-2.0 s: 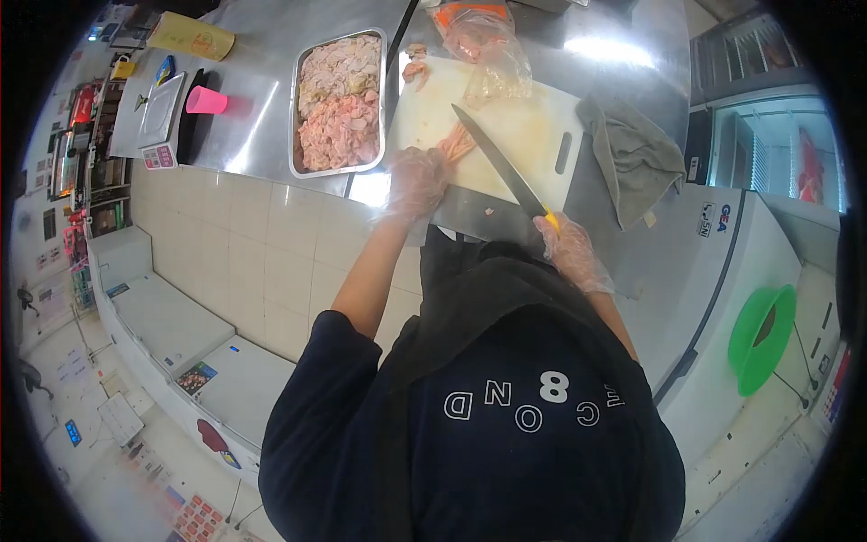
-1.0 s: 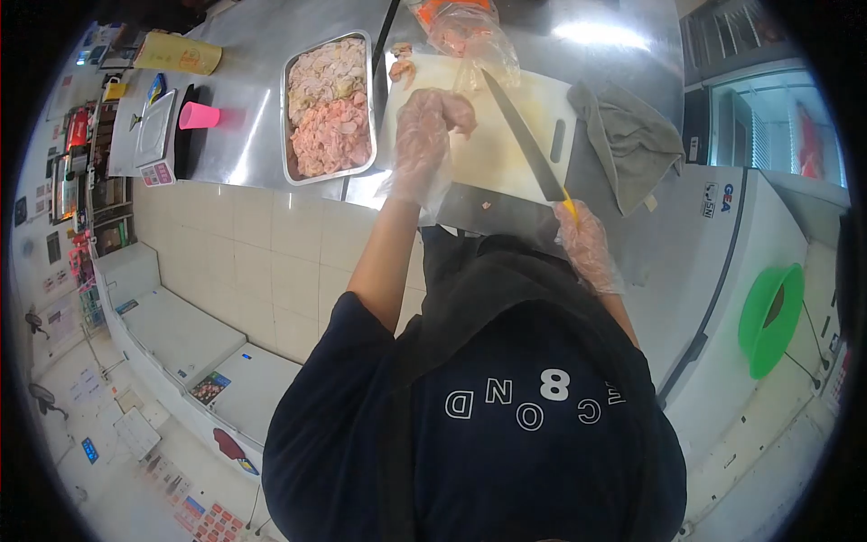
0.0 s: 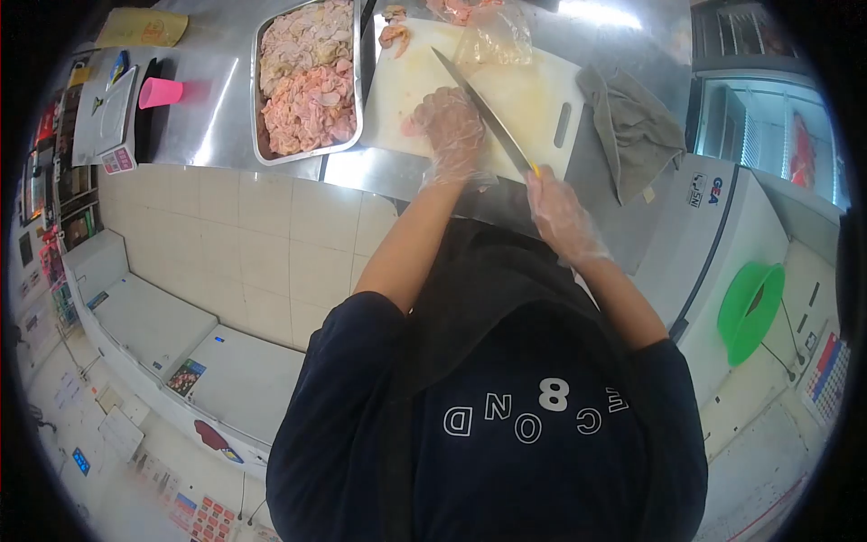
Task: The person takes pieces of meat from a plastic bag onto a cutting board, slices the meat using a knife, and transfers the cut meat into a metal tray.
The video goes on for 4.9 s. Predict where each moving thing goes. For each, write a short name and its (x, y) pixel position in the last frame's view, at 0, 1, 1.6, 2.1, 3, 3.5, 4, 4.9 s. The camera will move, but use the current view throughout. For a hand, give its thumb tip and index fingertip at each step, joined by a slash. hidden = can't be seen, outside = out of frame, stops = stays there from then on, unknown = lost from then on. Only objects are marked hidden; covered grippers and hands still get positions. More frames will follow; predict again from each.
yellow-handled knife: (494, 123) (483, 136) (490, 151) (478, 129) (438, 103) (491, 151) (472, 164) (439, 119)
piece of raw meat: (440, 119) (442, 119) (445, 123) (451, 130) (440, 126) (439, 130) (439, 146) (437, 139)
left hand: (468, 104)/(463, 100) (461, 108)/(451, 107) (460, 111)/(450, 110) (452, 130)/(446, 124) (453, 126)/(441, 120) (448, 127)/(439, 124) (438, 133)/(432, 131) (444, 140)/(435, 130)
right hand: (529, 181)/(541, 186) (519, 190)/(531, 197) (519, 203)/(528, 198) (504, 194)/(514, 183) (463, 153)/(464, 145) (531, 206)/(541, 209) (512, 218)/(526, 224) (470, 179)/(481, 175)

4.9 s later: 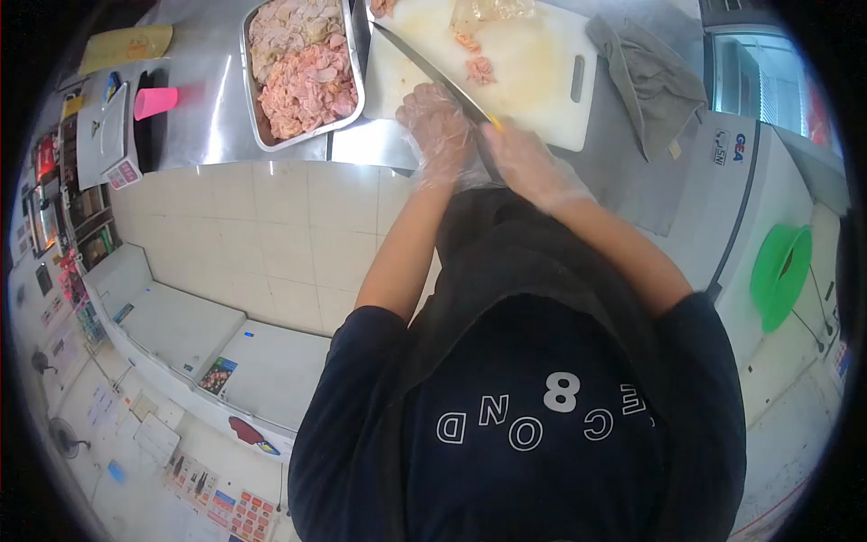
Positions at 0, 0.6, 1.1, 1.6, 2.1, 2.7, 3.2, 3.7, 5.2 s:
yellow-handled knife: (444, 81) (527, 102) (501, 106) (431, 42) (483, 97) (451, 61) (543, 76) (554, 109) (530, 51)
piece of raw meat: (446, 103) (458, 77) (447, 82) (447, 85) (458, 90) (469, 98) (488, 62) (493, 75) (288, 94)
left hand: (453, 104)/(443, 94) (460, 79)/(448, 76) (449, 79)/(440, 72) (462, 81)/(448, 81) (470, 87)/(457, 86) (480, 108)/(467, 100) (463, 46)/(464, 48) (473, 80)/(472, 68) (331, 49)/(296, 54)
right hand: (486, 141)/(497, 136) (575, 157)/(581, 165) (557, 165)/(569, 170) (468, 91)/(478, 86) (537, 155)/(548, 159) (497, 114)/(496, 106) (585, 145)/(580, 146) (588, 178)/(585, 156) (574, 121)/(573, 131)

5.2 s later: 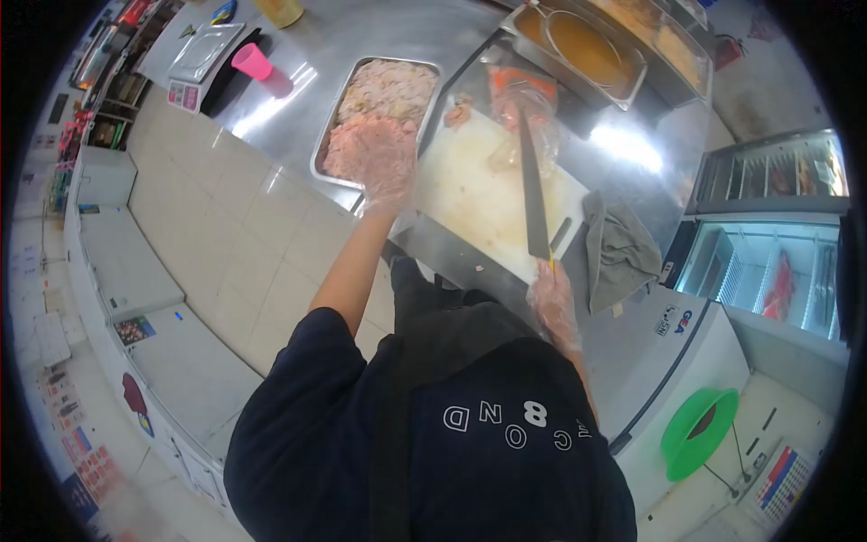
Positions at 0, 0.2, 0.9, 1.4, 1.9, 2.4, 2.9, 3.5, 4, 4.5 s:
yellow-handled knife: (535, 203) (580, 226) (581, 233) (578, 232) (568, 233) (521, 250) (516, 247) (491, 181) (525, 239) (507, 242)
piece of raw meat: hidden hidden (507, 113) (505, 158) (525, 208) (487, 216) (490, 216) (490, 222) (486, 214) (484, 215)
clear and orange plastic bag: (523, 111) (523, 111) (523, 108) (537, 137) stops
left hand: (409, 135)/(385, 122) (494, 124)/(496, 116) (505, 125)/(508, 118) (515, 133)/(513, 143) (533, 222)/(530, 218) (483, 216)/(475, 213) (489, 213)/(486, 206) (498, 218)/(490, 211) (489, 215)/(486, 208) (487, 213)/(484, 201)
right hand: (543, 263)/(539, 272) (570, 283)/(559, 294) (564, 284)/(558, 288) (562, 283)/(554, 289) (554, 291)/(547, 296) (532, 303)/(538, 303) (533, 299)/(540, 304) (505, 229)/(513, 226) (537, 289)/(546, 298) (524, 296)/(534, 304)

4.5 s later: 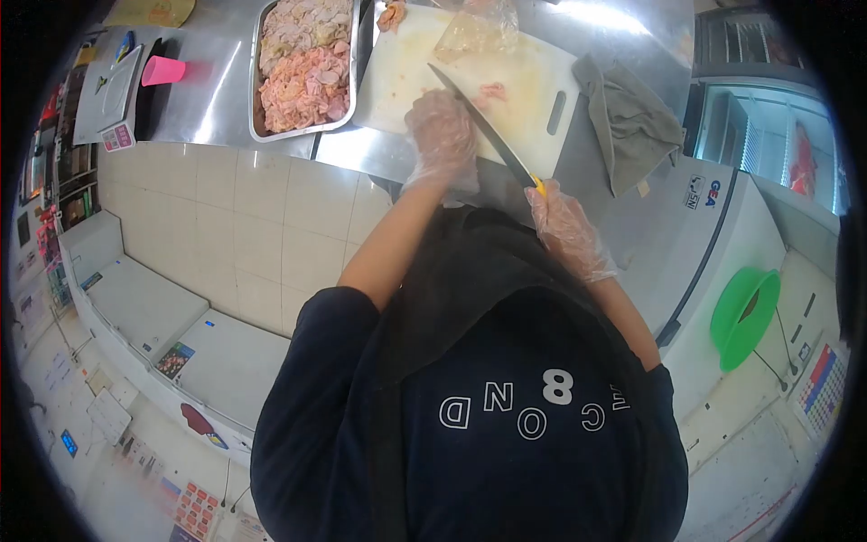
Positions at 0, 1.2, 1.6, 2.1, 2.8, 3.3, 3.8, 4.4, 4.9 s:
yellow-handled knife: (493, 135) (496, 126) (463, 85) (514, 138) (488, 131) (484, 118) (522, 137) (342, 107) (355, 72)
piece of raw meat: (458, 111) (466, 117) (474, 116) (460, 117) (462, 107) (456, 117) (481, 97) (289, 77) (272, 65)
left hand: (461, 108)/(453, 96) (470, 118)/(463, 107) (480, 114)/(474, 108) (459, 122)/(450, 114) (465, 109)/(456, 102) (464, 124)/(459, 114) (481, 103)/(468, 108) (298, 75)/(304, 74) (258, 70)/(249, 62)
right hand: (531, 194)/(546, 201) (537, 182)/(550, 186) (500, 136)/(510, 140) (549, 193)/(560, 198) (526, 187)/(540, 189) (518, 182)/(528, 174) (541, 192)/(536, 208) (376, 159)/(400, 157) (397, 138)/(416, 123)

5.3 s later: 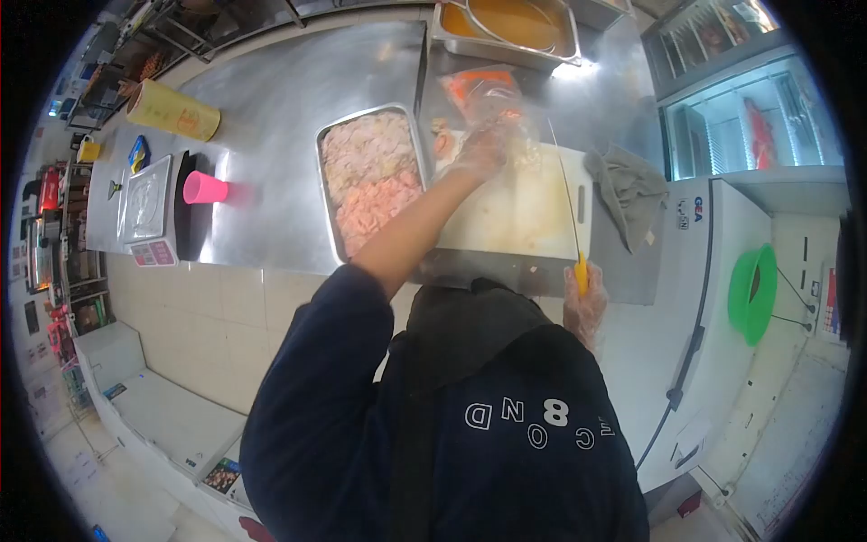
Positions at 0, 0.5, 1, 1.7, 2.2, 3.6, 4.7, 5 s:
yellow-handled knife: (570, 210) (596, 209) (599, 206) (592, 210) (597, 209) (565, 232) (563, 239) (575, 219)
piece of raw meat: hidden hidden (479, 120) (518, 160) (525, 213) (512, 224) (515, 231) (532, 222)
clear and orange plastic bag: (488, 106) (476, 104) (488, 108) (491, 124) stops
left hand: (501, 139)/(507, 127) (489, 116)/(481, 109) (486, 122)/(480, 114) (499, 135)/(515, 140) (535, 209)/(523, 209) (505, 223)/(500, 219) (521, 228)/(509, 227) (529, 202)/(529, 205)
right hand: (573, 271)/(583, 263) (594, 265)/(598, 264) (599, 262)/(603, 259) (597, 272)/(599, 266) (616, 268)/(615, 256) (601, 262)/(606, 255) (605, 265)/(611, 259) (600, 251)/(604, 246)

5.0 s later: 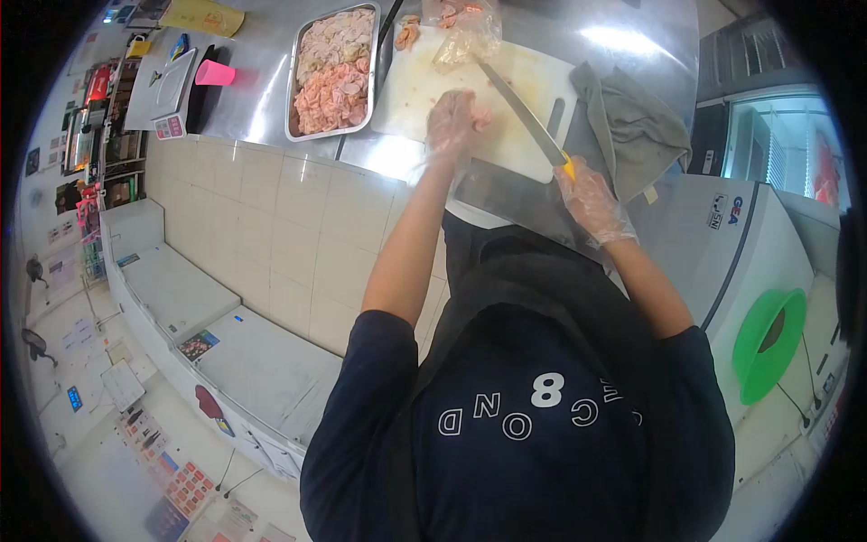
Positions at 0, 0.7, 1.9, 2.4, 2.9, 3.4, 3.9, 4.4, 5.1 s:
yellow-handled knife: (531, 123) (532, 123) (454, 94) (516, 146) (526, 139) (526, 143) (456, 127) (402, 89) (505, 112)
piece of raw meat: (475, 117) (487, 101) (473, 128) (462, 132) (460, 127) (484, 107) (405, 94) (297, 87) hidden
left hand: (468, 91)/(478, 99) (499, 103)/(500, 104) (477, 125)/(469, 122) (471, 136)/(461, 133) (461, 125)/(463, 123) (483, 113)/(469, 97) (414, 97)/(407, 88) (300, 93)/(283, 80) (475, 16)/(475, 10)
right hand: (558, 170)/(571, 171) (556, 172)/(569, 171) (489, 133)/(501, 132) (553, 196)/(564, 189) (558, 193)/(569, 190) (560, 179)/(566, 178) (492, 175)/(505, 173) (421, 144)/(438, 129) (491, 182)/(500, 181)

